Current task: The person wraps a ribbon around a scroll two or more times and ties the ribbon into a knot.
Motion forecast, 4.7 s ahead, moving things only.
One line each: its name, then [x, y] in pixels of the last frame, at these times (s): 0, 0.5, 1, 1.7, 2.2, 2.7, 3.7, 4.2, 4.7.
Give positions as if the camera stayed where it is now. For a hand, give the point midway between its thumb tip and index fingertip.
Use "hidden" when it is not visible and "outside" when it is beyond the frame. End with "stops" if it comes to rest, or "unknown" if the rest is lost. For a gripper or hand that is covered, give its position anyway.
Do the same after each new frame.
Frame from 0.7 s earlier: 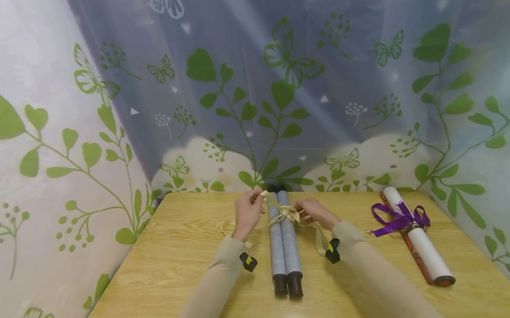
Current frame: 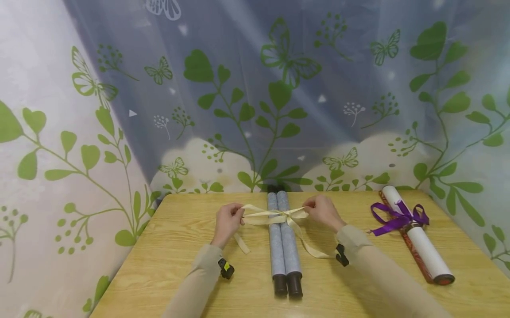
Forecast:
left hand: [245, 205] [243, 212] [240, 219] [233, 222] [238, 214] [243, 199] [272, 221] [274, 225] [271, 230]
right hand: [302, 205] [315, 205] [321, 206] [328, 211] [325, 210] [324, 211] [299, 221] [282, 223] [281, 226]

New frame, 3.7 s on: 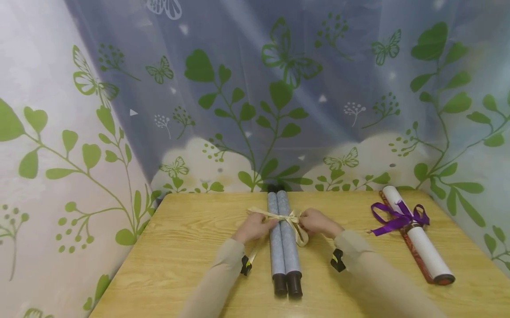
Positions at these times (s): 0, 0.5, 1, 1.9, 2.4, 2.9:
blue-gray double scroll with dark ends: [283, 236] [283, 236] [292, 236] [299, 236] [321, 227] hidden
cream ribbon: [287, 218] [285, 218] [284, 218] [287, 218] [310, 210] hidden
right hand: [299, 221] [282, 223] [281, 226] [290, 220] [312, 210] unknown

